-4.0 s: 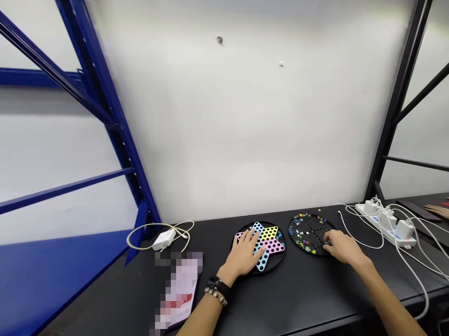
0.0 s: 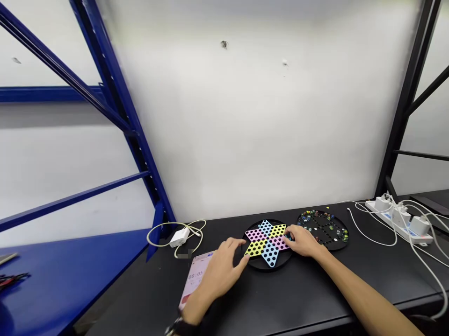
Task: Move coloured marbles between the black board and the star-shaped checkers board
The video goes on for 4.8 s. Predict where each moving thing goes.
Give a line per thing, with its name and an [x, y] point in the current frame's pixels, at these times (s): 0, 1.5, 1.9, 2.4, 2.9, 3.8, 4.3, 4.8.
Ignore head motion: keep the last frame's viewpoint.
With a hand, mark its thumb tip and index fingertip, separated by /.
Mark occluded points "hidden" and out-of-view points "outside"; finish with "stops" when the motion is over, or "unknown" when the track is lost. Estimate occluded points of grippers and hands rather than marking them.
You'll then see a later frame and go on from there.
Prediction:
left hand: [246, 252]/[246, 243] [271, 238]/[270, 228] stops
right hand: [284, 237]/[286, 236] [321, 215]/[318, 214] [319, 208]/[319, 208] [320, 210]/[318, 208] [316, 213]/[312, 212] [271, 220]/[269, 220] [305, 213]/[303, 214] [294, 208]/[293, 208]

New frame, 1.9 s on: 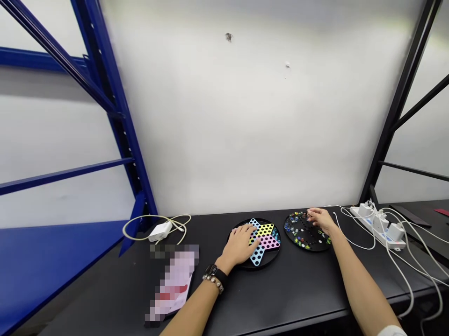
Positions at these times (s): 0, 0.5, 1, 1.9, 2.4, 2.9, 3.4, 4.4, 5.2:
right hand: [307, 212]/[307, 212] [308, 214]/[306, 212] [303, 217]/[300, 216] [260, 221]/[257, 221] [293, 216]/[291, 217] [283, 210]/[282, 210] [278, 212]/[276, 214] [262, 223]/[261, 226] [299, 217]/[297, 214]

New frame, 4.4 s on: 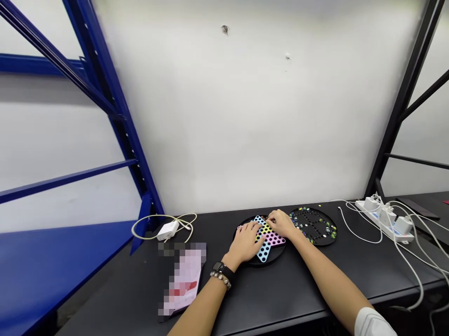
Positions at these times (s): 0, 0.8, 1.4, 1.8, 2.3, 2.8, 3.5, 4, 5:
right hand: [267, 220]/[266, 222] [304, 212]/[301, 210] [297, 208]/[298, 209] [293, 218]/[294, 219] [291, 224]/[288, 220] [291, 215]/[291, 216] [293, 228]/[295, 231] [291, 236]/[290, 234] [294, 225]/[298, 228]

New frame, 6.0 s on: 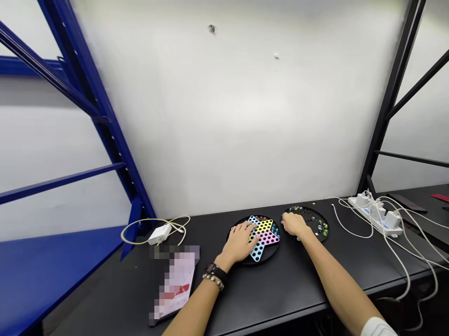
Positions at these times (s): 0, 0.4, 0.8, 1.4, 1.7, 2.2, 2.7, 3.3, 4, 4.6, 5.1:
right hand: [283, 221]/[283, 223] [274, 224]/[272, 227] [267, 260]/[268, 253] [269, 248]/[263, 248] [268, 250]/[262, 250] [274, 216]/[271, 219] [315, 202]/[313, 204] [294, 211]/[290, 208] [264, 251]/[266, 247] [311, 224]/[311, 219] [315, 230]/[310, 226]

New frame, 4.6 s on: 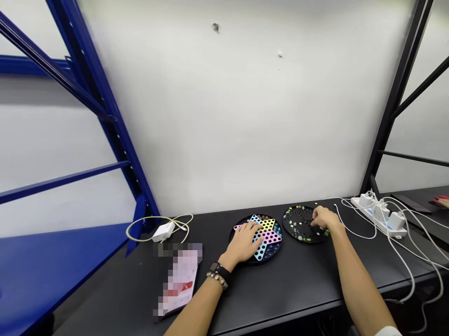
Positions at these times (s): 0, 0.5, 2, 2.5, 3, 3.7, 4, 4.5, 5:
handful of white marbles: hidden hidden hidden hidden [291, 218] [296, 211] [298, 207] [302, 202] [289, 226]
right hand: [313, 223]/[314, 219] [317, 230]/[313, 225] [285, 222]/[283, 222] [287, 226]/[284, 224] [287, 212]/[287, 210] [285, 215]/[288, 212] [285, 216]/[285, 214] [301, 195]/[295, 206] [285, 231]/[287, 231]

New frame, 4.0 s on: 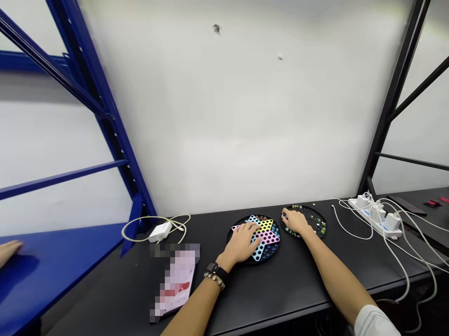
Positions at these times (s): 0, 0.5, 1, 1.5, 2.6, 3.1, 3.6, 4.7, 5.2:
handful of white marbles: [297, 209] [300, 203] [287, 227] hidden hidden hidden hidden hidden hidden
left hand: [260, 237]/[261, 229] [260, 237]/[261, 228] [260, 237]/[261, 228] [261, 236]/[258, 229] [248, 227]/[248, 228] [254, 232]/[254, 228] stops
right hand: [283, 217]/[283, 215] [299, 197]/[294, 207] [283, 232]/[285, 232] [269, 223]/[273, 228] [235, 259]/[240, 257] [291, 209]/[290, 204] [297, 211]/[293, 210] [292, 241]/[294, 232] [295, 233]/[290, 229]

